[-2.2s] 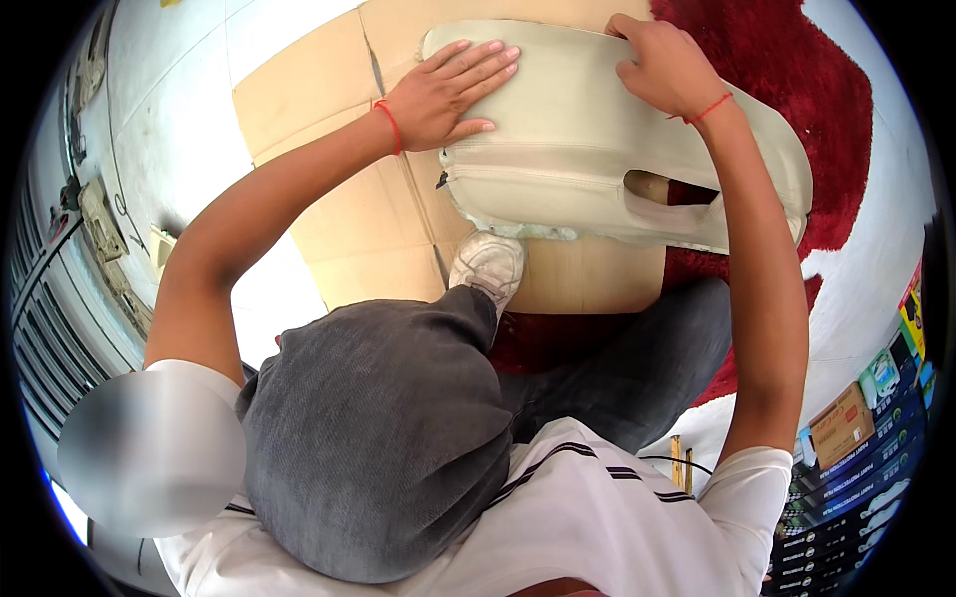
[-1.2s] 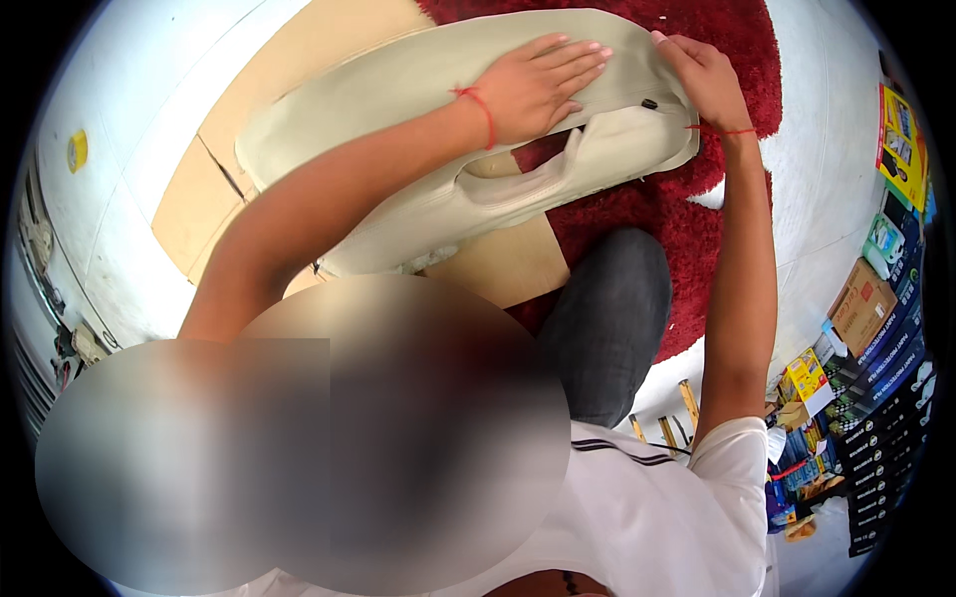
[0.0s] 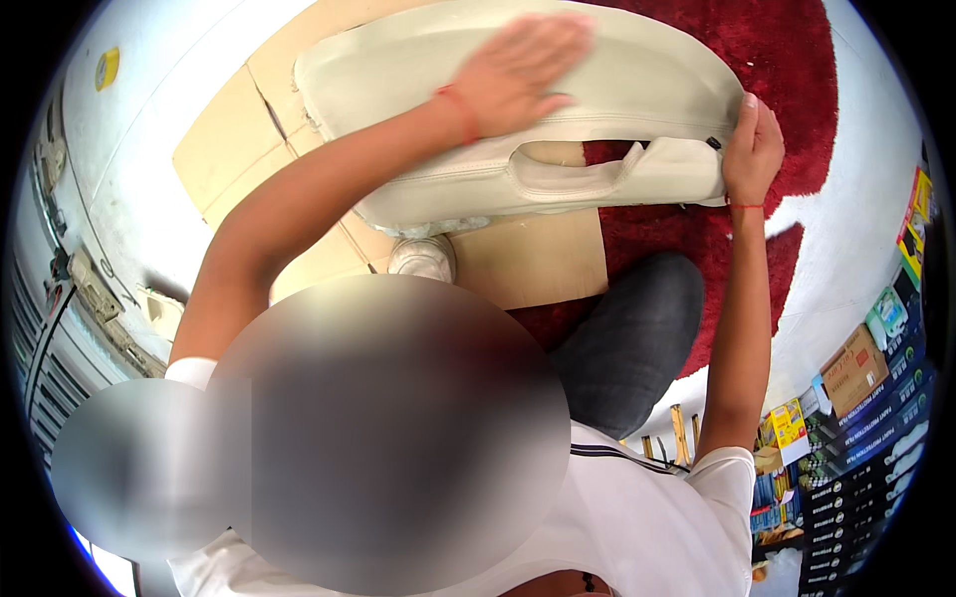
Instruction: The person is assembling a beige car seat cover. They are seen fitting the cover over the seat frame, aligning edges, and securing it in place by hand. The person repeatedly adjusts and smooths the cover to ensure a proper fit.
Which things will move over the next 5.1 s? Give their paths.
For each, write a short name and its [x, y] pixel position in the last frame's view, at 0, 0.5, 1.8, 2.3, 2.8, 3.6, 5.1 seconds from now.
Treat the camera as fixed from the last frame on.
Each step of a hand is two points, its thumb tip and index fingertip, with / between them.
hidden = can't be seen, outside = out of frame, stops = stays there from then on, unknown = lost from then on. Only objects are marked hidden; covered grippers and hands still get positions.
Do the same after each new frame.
beige leather-covered car panel: [515, 131] [500, 108] [455, 126] [450, 129] [385, 168] [451, 288] [393, 352]
left hand: [568, 97]/[583, 37] [434, 104]/[418, 35] [321, 89]/[304, 71] [306, 85]/[302, 88] [311, 144]/[300, 112] [339, 319]/[307, 310] [305, 340]/[330, 296]
right hand: [749, 95]/[739, 103] [751, 104]/[743, 99] [419, 38]/[415, 30] [417, 38]/[421, 29] [402, 108]/[398, 89] [645, 256]/[562, 255] [324, 339]/[332, 352]

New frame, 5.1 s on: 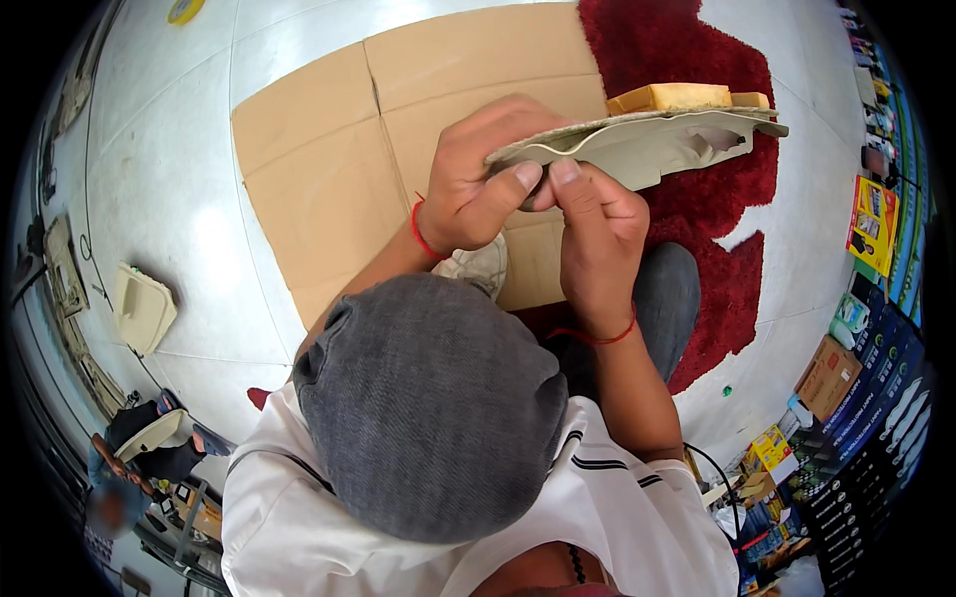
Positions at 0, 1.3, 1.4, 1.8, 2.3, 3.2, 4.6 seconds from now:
beige leather-covered car panel: [635, 149] [629, 128] [626, 122] [620, 117] [593, 137] [527, 120] [586, 119]
left hand: [522, 173]/[568, 134] [515, 152]/[564, 120] [518, 154]/[564, 127] [506, 147]/[554, 110] [524, 144]/[528, 102] [470, 124]/[482, 96] [515, 96]/[515, 73]
right hand: [551, 167]/[528, 200] [537, 145]/[536, 180] [540, 144]/[542, 182] [535, 133]/[535, 178] [578, 134]/[568, 107] [497, 112]/[491, 102] [618, 102]/[604, 88]

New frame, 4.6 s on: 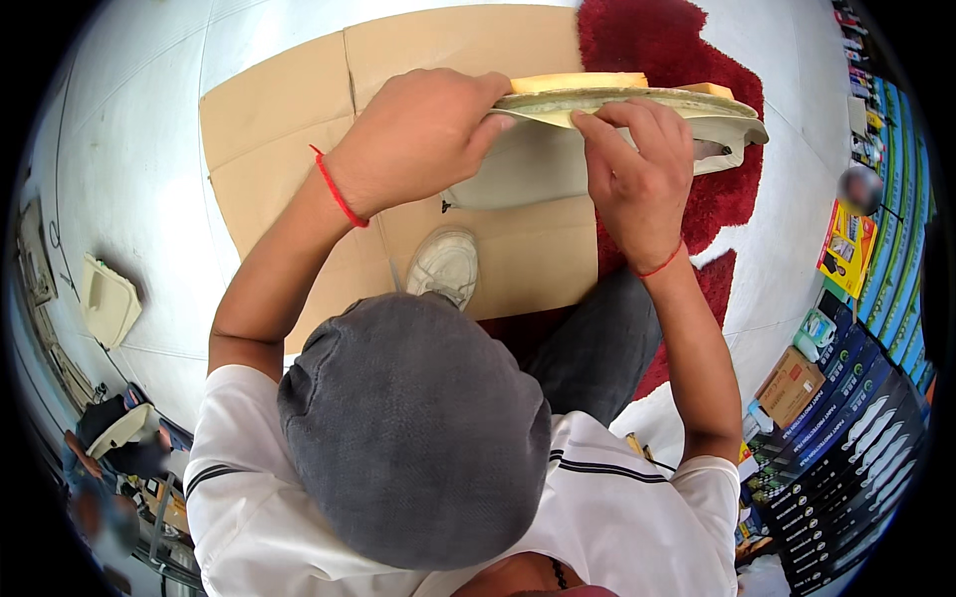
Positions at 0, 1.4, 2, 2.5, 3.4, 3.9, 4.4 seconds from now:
beige leather-covered car panel: [575, 149] [587, 143] [604, 156] [605, 164] [624, 168] [623, 164] [610, 168]
left hand: [501, 118]/[504, 90] [580, 82]/[580, 57] [611, 96]/[610, 77] [653, 116]/[654, 96] [703, 136]/[701, 117] [697, 134]/[692, 114] [532, 94]/[536, 59]
right hand: [612, 132]/[599, 118] [647, 98]/[652, 83] [673, 121]/[678, 115] [727, 159]/[727, 137] [725, 159]/[732, 152] [723, 167]/[732, 161] [718, 166]/[726, 146]

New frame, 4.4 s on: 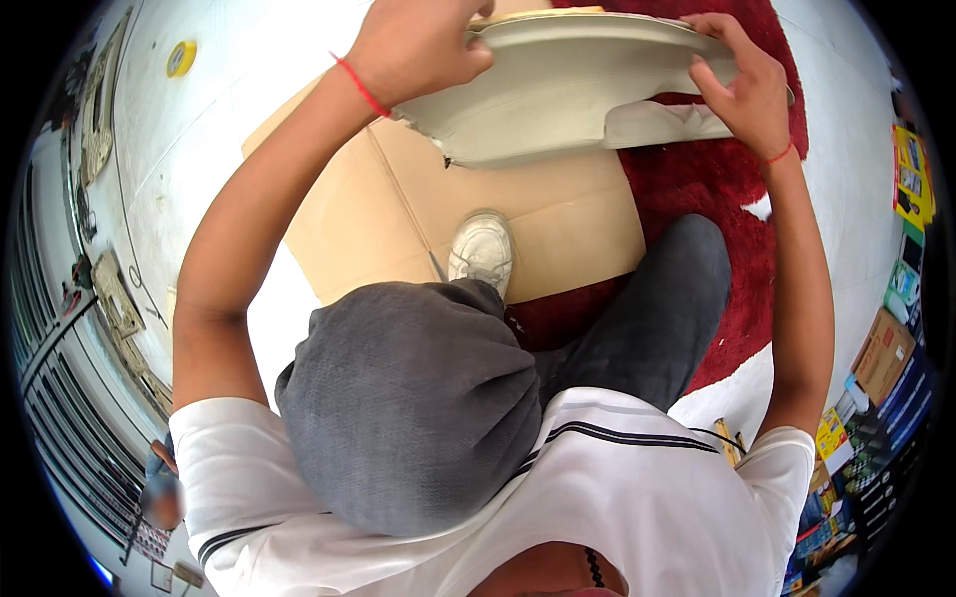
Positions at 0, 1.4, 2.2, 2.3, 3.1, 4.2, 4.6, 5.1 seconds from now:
beige leather-covered car panel: [575, 90] [395, 61] [371, 73] [370, 73] [373, 75] [435, 71] [502, 64] [496, 103]
left hand: [465, 47]/[462, 18] [312, 24]/outside [312, 5]/outside [311, 7]/outside [318, 12]/[334, 26] [317, 40]/[339, 14] [304, 25]/[327, 11] [329, 108]/[335, 77]
right hand: [701, 56]/[696, 29] outside [293, 9]/outside [292, 12]/outside [308, 14]/outside [305, 12]/outside outside [562, 35]/[570, 23]

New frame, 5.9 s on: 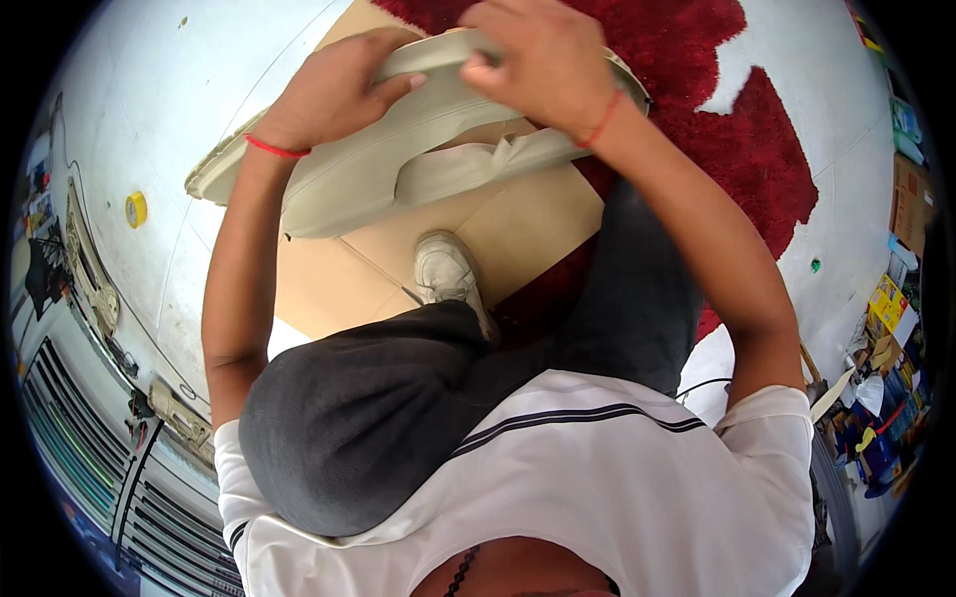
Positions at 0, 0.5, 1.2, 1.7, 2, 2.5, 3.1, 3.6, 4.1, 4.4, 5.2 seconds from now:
beige leather-covered car panel: [411, 134] [406, 131] [389, 155] [407, 148] [422, 144] [438, 132] [442, 132] [446, 126] [434, 127] [417, 130] [400, 139]
left hand: [415, 76]/[426, 34] [464, 64]/[494, 37] [449, 72]/[459, 47] [442, 82]/[449, 54] [503, 81]/[509, 49] [546, 63]/[533, 50] [546, 59]/[543, 48] [533, 56]/[537, 43] [473, 69]/[510, 36] [468, 69]/[513, 31] [429, 69]/[447, 49]
right hand: [485, 47]/[492, 32] [548, 74]/[553, 61] [460, 64]/[472, 40] [587, 63]/[591, 43] [612, 82]/[616, 66] [592, 72]/[597, 51] [596, 69]/[602, 57] [579, 62]/[591, 48] [574, 57]/[584, 39] [559, 54]/[553, 35] [500, 43]/[496, 23]

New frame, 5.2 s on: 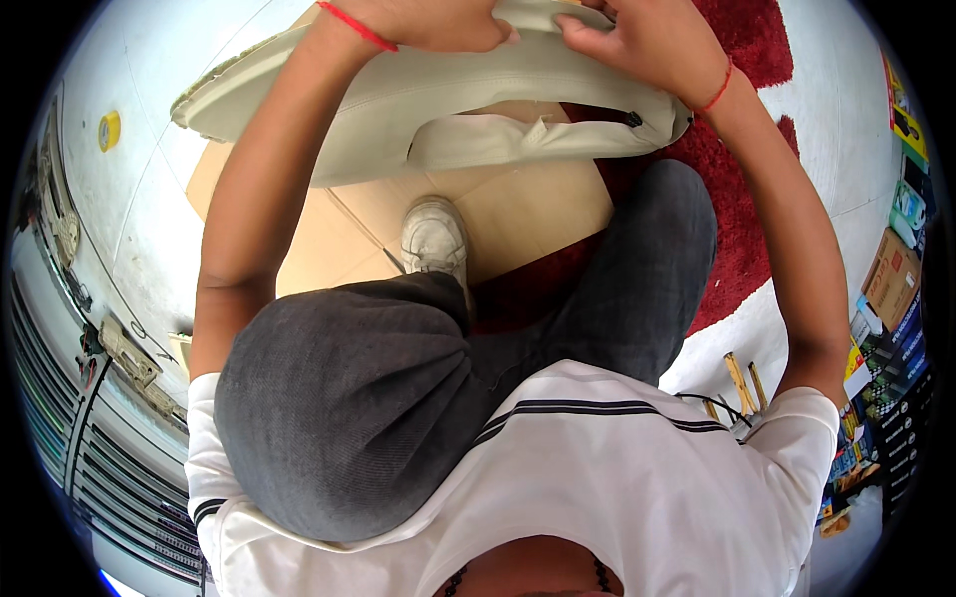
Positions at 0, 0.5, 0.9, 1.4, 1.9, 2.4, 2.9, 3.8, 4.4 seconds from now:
beige leather-covered car panel: [436, 93] [410, 102] [406, 106] [399, 123] [404, 138] [406, 141] [427, 150] [433, 162] [421, 137]
left hand: [496, 24]/[518, 9] [423, 25]/[424, 18] [379, 63]/[385, 49] [449, 57]/[456, 27] [509, 77]/[515, 69] [498, 79]/[505, 67] [553, 119]/[556, 89] [558, 134]/[575, 109] [544, 83]/[539, 66]
right hand: [581, 22]/[584, 1] [469, 12]/outside [598, 22]/outside [521, 69]/[536, 41] [542, 70]/[548, 56] [517, 63]/[539, 45] [602, 138]/[608, 121] [601, 147]/[617, 125] [596, 99]/[600, 93]

